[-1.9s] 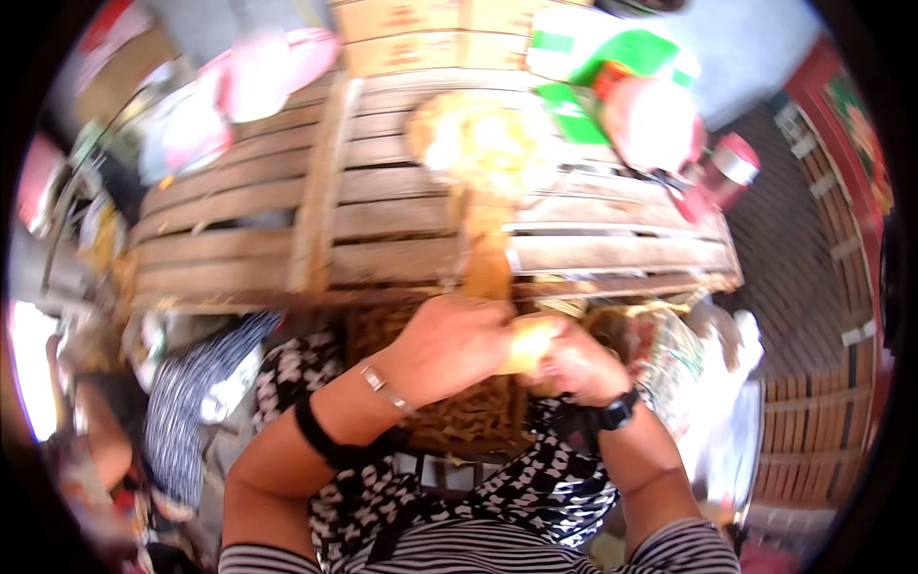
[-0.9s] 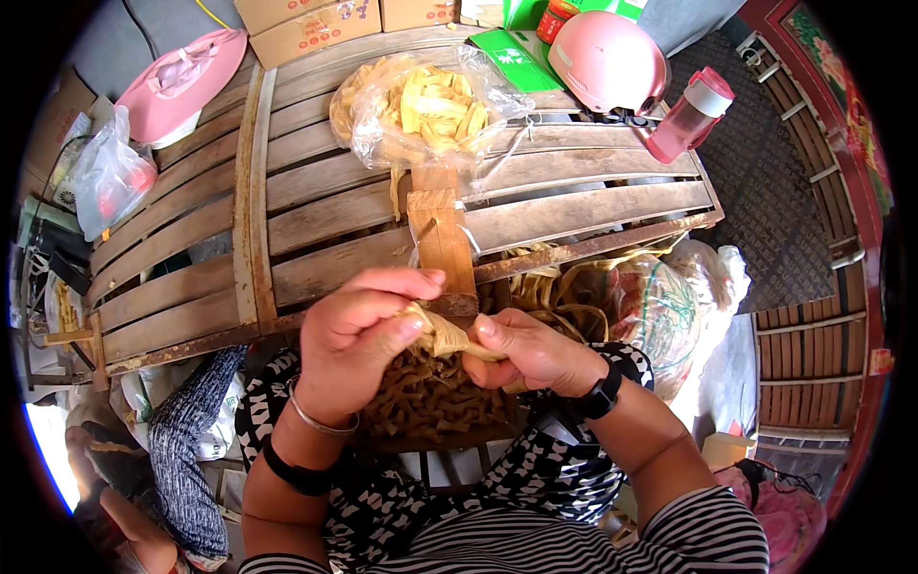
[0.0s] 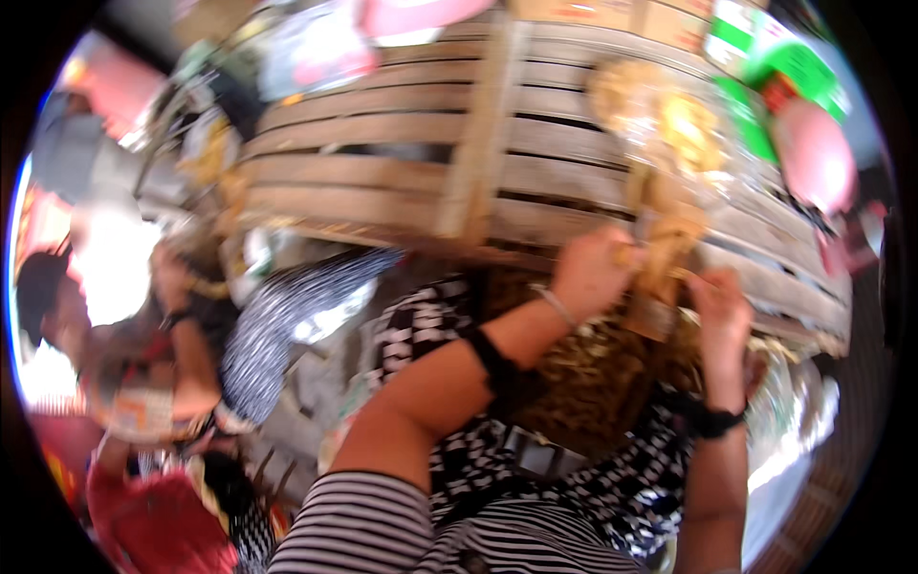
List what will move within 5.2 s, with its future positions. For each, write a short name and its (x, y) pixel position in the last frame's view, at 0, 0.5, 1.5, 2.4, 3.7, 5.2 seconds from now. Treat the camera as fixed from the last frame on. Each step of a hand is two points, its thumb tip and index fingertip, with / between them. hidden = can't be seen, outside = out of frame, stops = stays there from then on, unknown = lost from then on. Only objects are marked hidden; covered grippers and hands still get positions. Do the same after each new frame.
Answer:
long yellow tofu skin strip: (663, 270) (686, 412) (649, 325) (650, 320) (703, 351) (655, 271)
left hand: (640, 259)/(632, 254) (687, 435)/(666, 447) (653, 318)/(649, 318) (639, 302)/(635, 292) (678, 347)/(672, 337) (636, 258)/(632, 256)
right hand: (693, 283)/(700, 290) (715, 331)/(710, 333) (659, 311)/(638, 337) (675, 311)/(661, 333) (693, 349)/(685, 328) (676, 282)/(688, 287)

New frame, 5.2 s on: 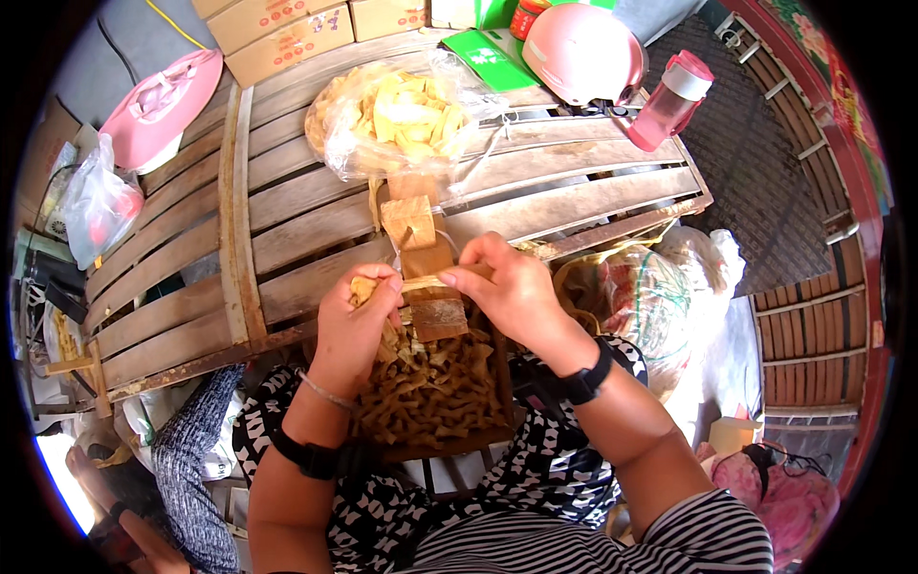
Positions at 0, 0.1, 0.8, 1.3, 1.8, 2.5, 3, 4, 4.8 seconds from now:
long yellow tofu skin strip: (422, 283) (430, 271) (375, 366) (388, 365) (406, 348) (402, 333) (430, 278) (439, 341) (409, 353)
left hand: (394, 283)/(392, 282) (380, 274)/(377, 281) (369, 317)/(381, 331) (436, 374)/(426, 336) (422, 350)/(419, 327) (399, 328)/(400, 314) (390, 270)/(389, 273) (432, 346)/(431, 325) (372, 328)/(384, 337)
right hand: (449, 280)/(467, 275) (443, 266)/(465, 260) (404, 341)/(420, 335) (401, 361)/(418, 385) (416, 357)/(429, 347) (424, 335)/(437, 375) (472, 260)/(479, 256) (424, 326)/(413, 332) (451, 337)/(455, 393)

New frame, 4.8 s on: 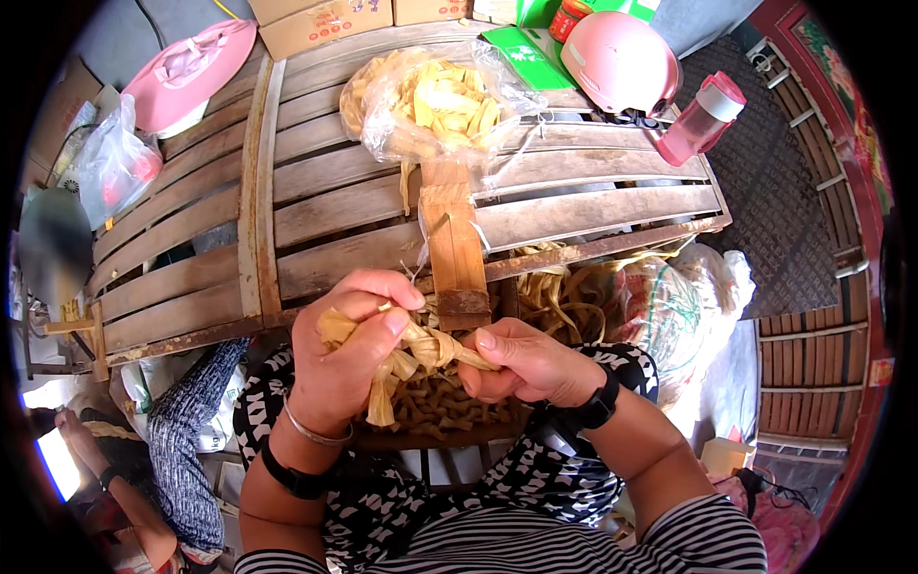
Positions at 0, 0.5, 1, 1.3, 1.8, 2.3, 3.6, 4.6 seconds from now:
long yellow tofu skin strip: (432, 347) (436, 349) (450, 268) (427, 284) (539, 327) (557, 322) (426, 346) (448, 307)
left hand: (396, 319)/(408, 329) (442, 332)/(442, 314) (426, 266)/(418, 261) (406, 286)/(398, 301) (418, 313)/(422, 317) (456, 380)/(456, 387) (390, 302)/(396, 306) (413, 266)/(414, 257)
right hand: (476, 334)/(473, 391) (456, 331)/(458, 362) (473, 263)/(494, 264) (443, 297)/(467, 294) (410, 366)/(437, 352) (432, 392)/(475, 385) (460, 340)/(466, 404) (480, 293)/(476, 277)

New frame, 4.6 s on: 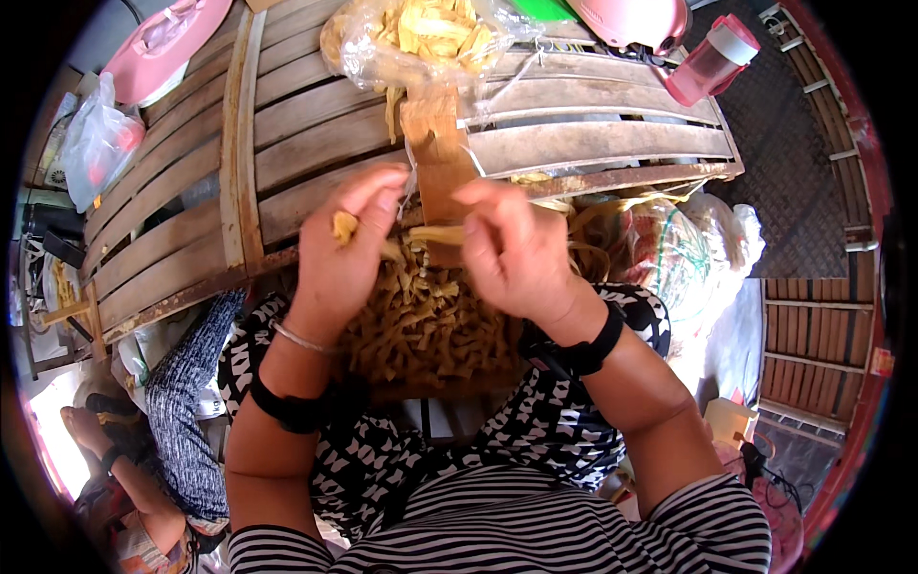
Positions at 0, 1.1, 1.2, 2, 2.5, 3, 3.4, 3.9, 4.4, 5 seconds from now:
long yellow tofu skin strip: (436, 235) (424, 268) (428, 275) (439, 233) (438, 240) (448, 279) (424, 250) (419, 281) (440, 256) (440, 234)
left hand: (395, 192)/(398, 183) (426, 282)/(429, 260) (426, 282)/(426, 271) (404, 223)/(396, 222) (424, 243)/(437, 213) (473, 302)/(477, 268) (434, 256)/(434, 232) (385, 242)/(395, 240) (414, 245)/(403, 238) (423, 200)/(422, 200)
right hand: (472, 220)/(467, 201) (433, 279)/(444, 266) (434, 279)/(452, 278) (472, 222)/(477, 235) (467, 239)/(456, 226) (438, 247)/(446, 283) (454, 233)/(432, 233) (449, 263)/(460, 340) (464, 242)/(475, 277) (469, 227)/(463, 212)

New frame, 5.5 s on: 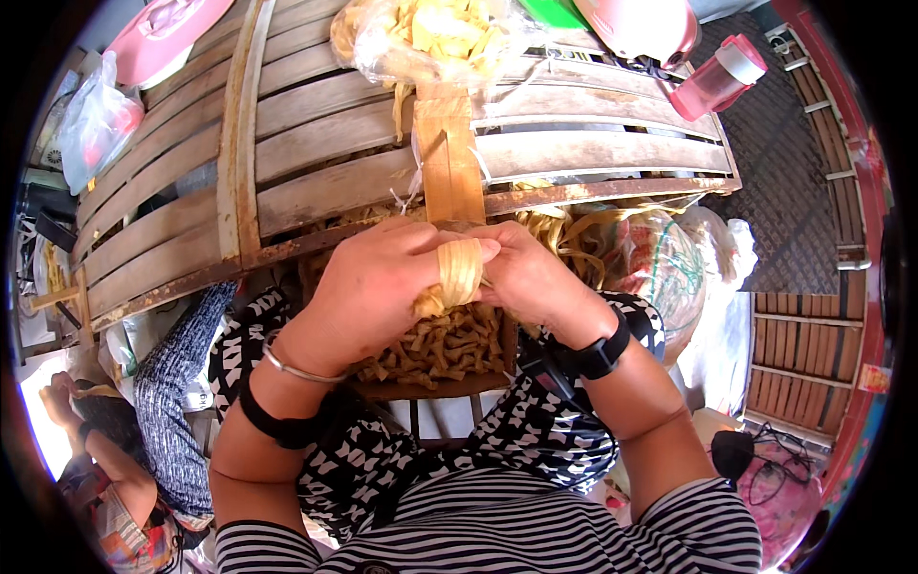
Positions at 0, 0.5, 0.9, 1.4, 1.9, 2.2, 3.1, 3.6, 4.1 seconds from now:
long yellow tofu skin strip: (459, 273) (448, 261) (423, 270) (432, 275) (514, 262) (499, 259) (470, 310) (436, 278) (430, 270)
left hand: (465, 297)/(471, 264) (447, 269)/(454, 253) (387, 218)/(392, 209) (425, 243)/(417, 235) (517, 312)/(509, 305) (496, 293)/(478, 312) (474, 314)/(472, 286) (433, 283)/(436, 268) (404, 240)/(405, 246)
right hand: (446, 236)/(449, 267) (468, 257)/(458, 262) (464, 250)/(447, 325) (448, 261)/(456, 318) (543, 191)/(517, 205) (574, 181)/(591, 140) (443, 282)/(444, 307) (439, 279)/(442, 263) (459, 258)/(441, 263)

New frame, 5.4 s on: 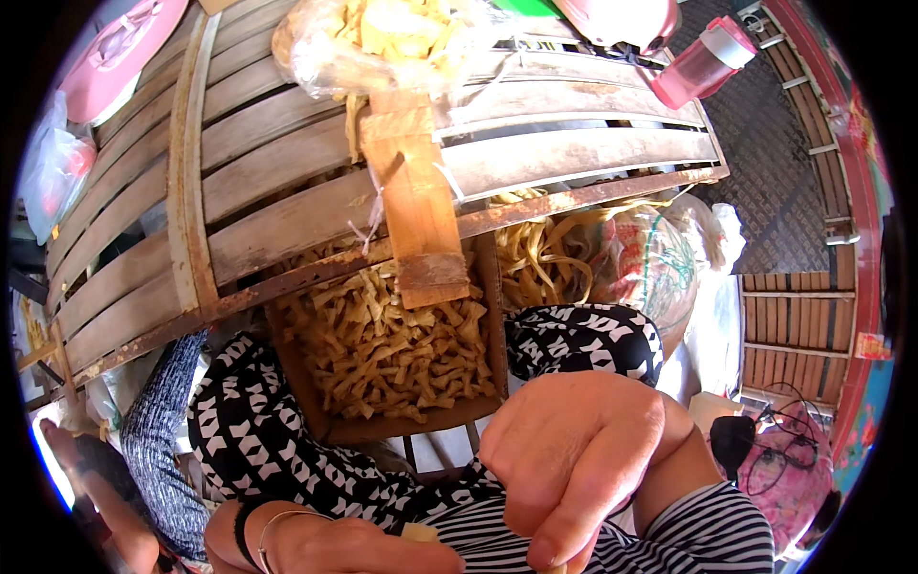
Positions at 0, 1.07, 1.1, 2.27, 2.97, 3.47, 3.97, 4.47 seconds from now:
long yellow tofu skin strip: (551, 568) (392, 236) (433, 211) hidden hidden hidden hidden hidden
long yellow tofu skin strip: hidden hidden hidden hidden (745, 453) (571, 468) (499, 286) (423, 308)
left hand: outside (369, 238)/(365, 227) (363, 240)/(358, 229) (364, 304)/(359, 286) (516, 418)/(537, 328) (569, 481)/(643, 390) (433, 346)/(419, 323) (416, 291)/(428, 290)
right hand: (573, 571)/(547, 558) (448, 218)/(456, 202) (450, 218)/(458, 202) (543, 242)/(550, 242) unknown

